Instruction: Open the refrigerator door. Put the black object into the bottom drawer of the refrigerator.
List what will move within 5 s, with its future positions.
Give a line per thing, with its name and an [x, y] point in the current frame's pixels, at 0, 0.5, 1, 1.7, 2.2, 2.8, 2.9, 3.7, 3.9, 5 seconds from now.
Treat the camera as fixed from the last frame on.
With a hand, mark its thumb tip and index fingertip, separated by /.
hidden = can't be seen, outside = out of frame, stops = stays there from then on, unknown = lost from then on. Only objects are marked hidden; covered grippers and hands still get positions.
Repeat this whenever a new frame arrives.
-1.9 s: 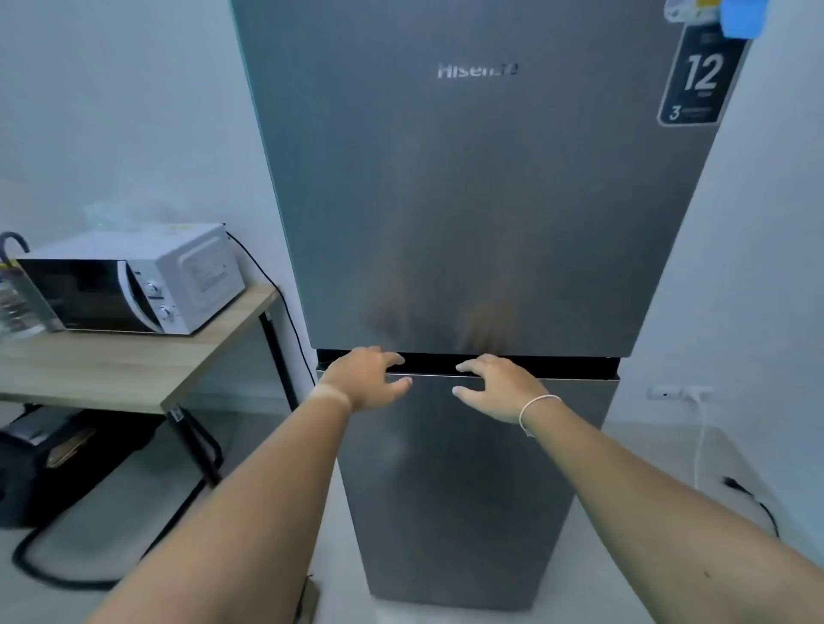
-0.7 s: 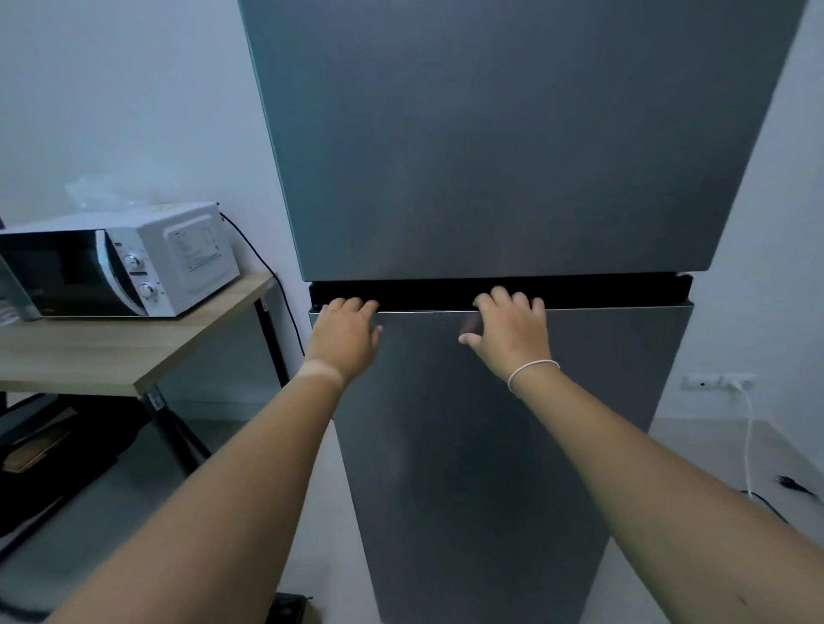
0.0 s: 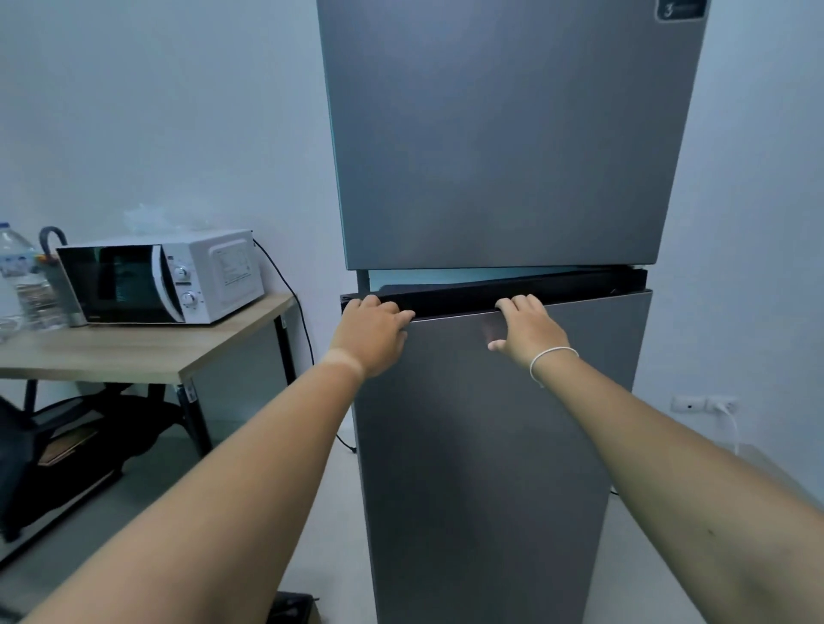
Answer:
grey lower refrigerator door: [489, 470] [533, 569] outside outside outside [742, 524] stops
left hand: [405, 323]/[412, 304] [458, 336]/[449, 324] [589, 404]/[571, 434] outside outside [760, 605]/[720, 532] [707, 593]/[677, 527] [474, 497]/[467, 474] [460, 492]/[456, 473] [427, 478]/[421, 475]
right hand: [487, 339]/[498, 304] [523, 396]/[552, 319] [600, 535]/[639, 389] outside outside outside outside [508, 513]/[509, 485] [495, 505]/[498, 481] [455, 486]/[463, 479]

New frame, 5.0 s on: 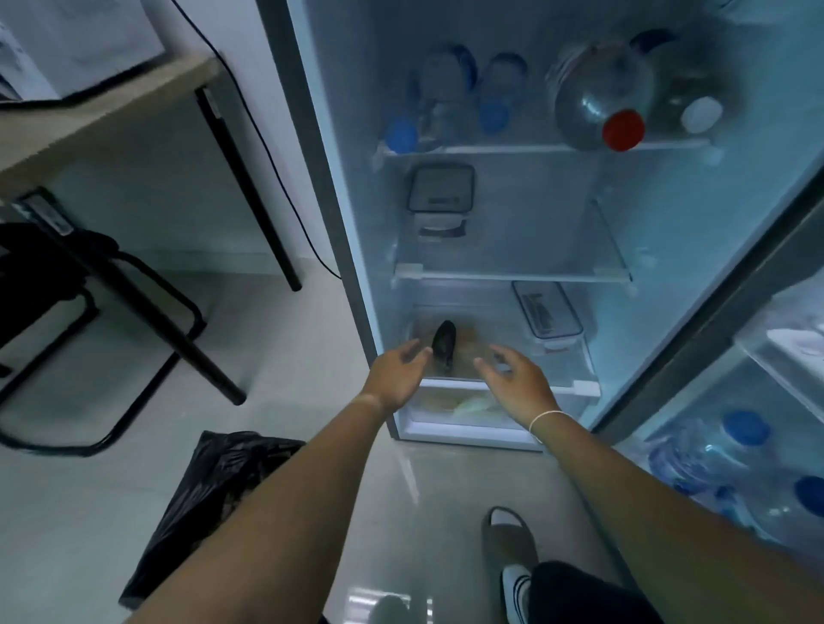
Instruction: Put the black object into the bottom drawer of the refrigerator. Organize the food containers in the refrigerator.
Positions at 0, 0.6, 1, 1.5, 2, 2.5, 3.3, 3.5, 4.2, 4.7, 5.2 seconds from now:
black oblong object: [444, 345] [444, 345] [444, 343] [440, 367] [334, 437] [182, 542] hidden hidden hidden hidden hidden
left hand: [431, 350]/[421, 340] [420, 338]/[430, 345] [429, 347]/[439, 343] [424, 369]/[434, 364] [317, 445]/[330, 438] [158, 478]/[161, 478] [333, 301]/[340, 303] [349, 275]/[351, 271] [385, 274]/[385, 269] [453, 317]/[452, 316] [511, 321]/[505, 319]
right hand: [475, 361]/[485, 346] [457, 339]/[456, 338] [460, 341]/[460, 333] [449, 373]/[448, 361] [351, 446]/[345, 426] [223, 461]/[218, 451] [452, 342]/[445, 325] [479, 325]/[469, 305] [511, 321]/[499, 303] [528, 338]/[524, 328] [560, 333]/[576, 327]

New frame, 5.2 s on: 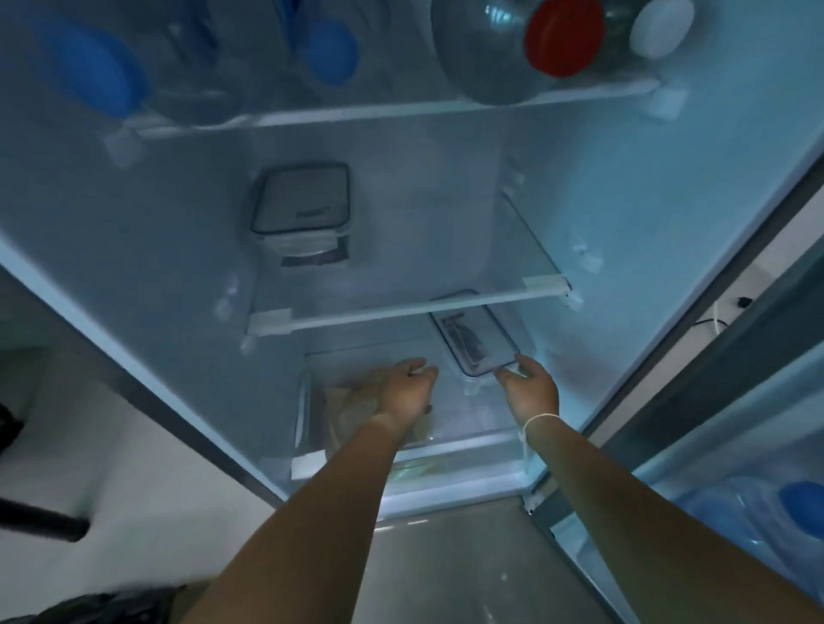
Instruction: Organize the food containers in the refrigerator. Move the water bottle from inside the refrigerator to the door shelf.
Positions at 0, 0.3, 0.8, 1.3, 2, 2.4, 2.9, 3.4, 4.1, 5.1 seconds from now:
clear rectangular food container: [474, 338] [474, 338] [472, 354] [468, 394] [451, 313] [424, 253] [408, 223] [400, 206] stops
large water bottle with blue cap: [161, 51] [161, 51] [161, 51] [161, 51] [161, 51] [161, 51] [161, 51] [161, 51] [161, 51] outside
left hand: [431, 365]/[425, 360] [453, 355]/[432, 349] [457, 366]/[437, 370] [451, 423]/[433, 420] [417, 345]/[421, 348] [392, 267]/[379, 279] [326, 233]/[315, 189] [323, 255]/[317, 210] [309, 234]/[309, 171] [200, 80]/outside
right hand: [497, 369]/[513, 354] [499, 357]/[520, 351] [495, 371]/[508, 372] [501, 447]/[510, 447] [494, 367]/[516, 364] [463, 272]/[464, 298] [435, 233]/[448, 252] [423, 203]/[439, 214] [429, 184]/[453, 191] [272, 37]/[315, 19]

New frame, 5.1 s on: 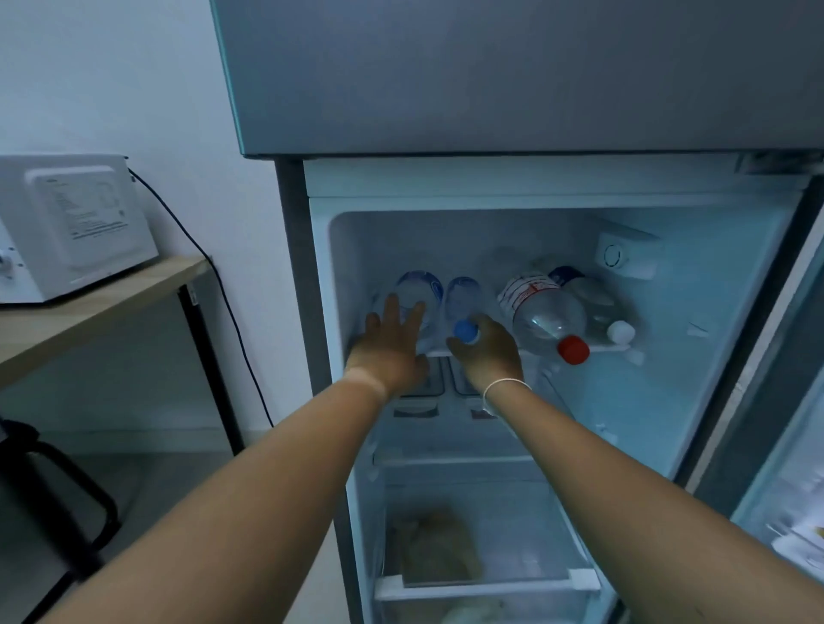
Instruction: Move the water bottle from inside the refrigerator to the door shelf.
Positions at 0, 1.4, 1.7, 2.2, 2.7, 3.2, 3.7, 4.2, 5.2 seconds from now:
small water bottle with light blue cap: [465, 308] [503, 349] [529, 380] [545, 518] [588, 532] [592, 535] [624, 585] outside outside
large water bottle with blue cap: [412, 304] [428, 307] [433, 309] [455, 318] [485, 316] [480, 304] [482, 310] [492, 325] [492, 325]
left hand: [424, 353]/[421, 297] [458, 352]/[435, 288] [463, 361]/[436, 295] [490, 372]/[461, 303] [530, 367]/[496, 300] [528, 352]/[488, 289] [525, 369]/[490, 308] [759, 537]/[726, 441] outside
right hand: [451, 336]/[463, 322] [499, 378]/[517, 345] [534, 415]/[559, 365] [569, 508]/[582, 471] [616, 516]/[626, 495] [613, 515]/[623, 486] [651, 582]/[663, 542] outside outside

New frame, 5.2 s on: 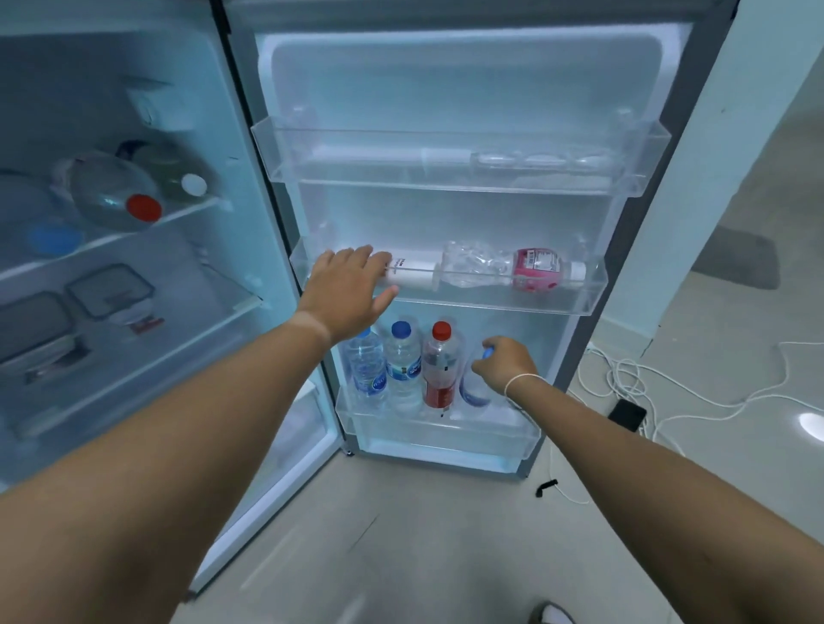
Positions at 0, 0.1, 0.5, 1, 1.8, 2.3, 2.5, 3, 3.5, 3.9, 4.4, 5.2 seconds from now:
small clear bottle with pink label: [511, 268] [511, 268] [511, 268] [511, 268] [490, 263] [494, 252] [500, 239] [507, 379] [517, 395] [512, 400] stops
right hand: [482, 363]/[486, 341] [477, 361]/[483, 342] [472, 354]/[474, 345] [480, 346]/[484, 320] [502, 261]/[509, 238] [493, 264]/[512, 259] [505, 261]/[517, 228] [521, 393]/[523, 356] [513, 403]/[522, 380] [507, 382]/[506, 371] [509, 383]/[508, 363] [497, 347]/[484, 328]

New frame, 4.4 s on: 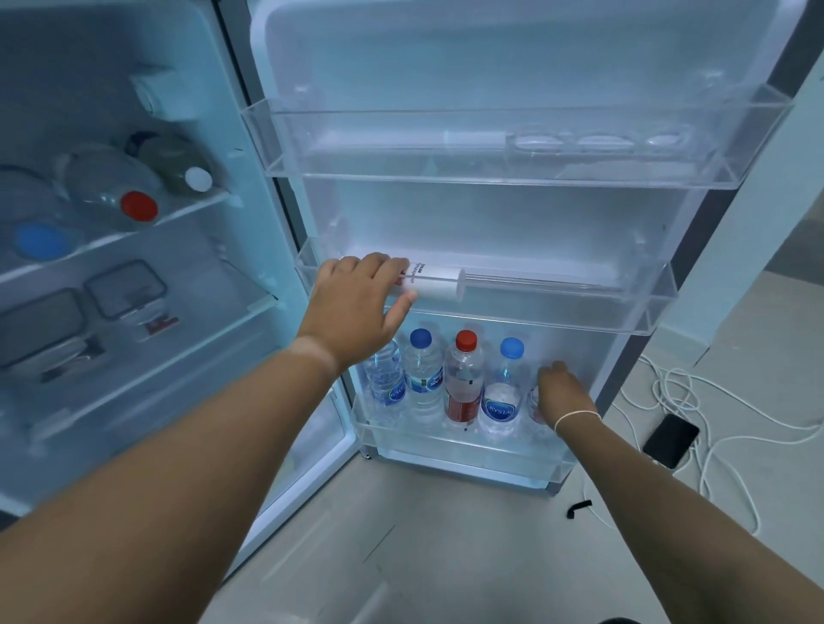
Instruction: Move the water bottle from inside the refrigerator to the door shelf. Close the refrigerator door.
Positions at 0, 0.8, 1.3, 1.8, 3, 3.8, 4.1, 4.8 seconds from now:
grey lower refrigerator door: [492, 270] [492, 270] [492, 270] [498, 266] [579, 339] hidden hidden hidden
left hand: [411, 291]/[398, 269] [411, 292]/[399, 269] [411, 290]/[403, 263] [414, 285]/[403, 264] [435, 412]/[403, 346] unknown
right hand: [542, 403]/[542, 379] [530, 367]/[515, 342] [540, 318]/[539, 282] [531, 306]/[535, 282] [636, 149]/[617, 120] unknown

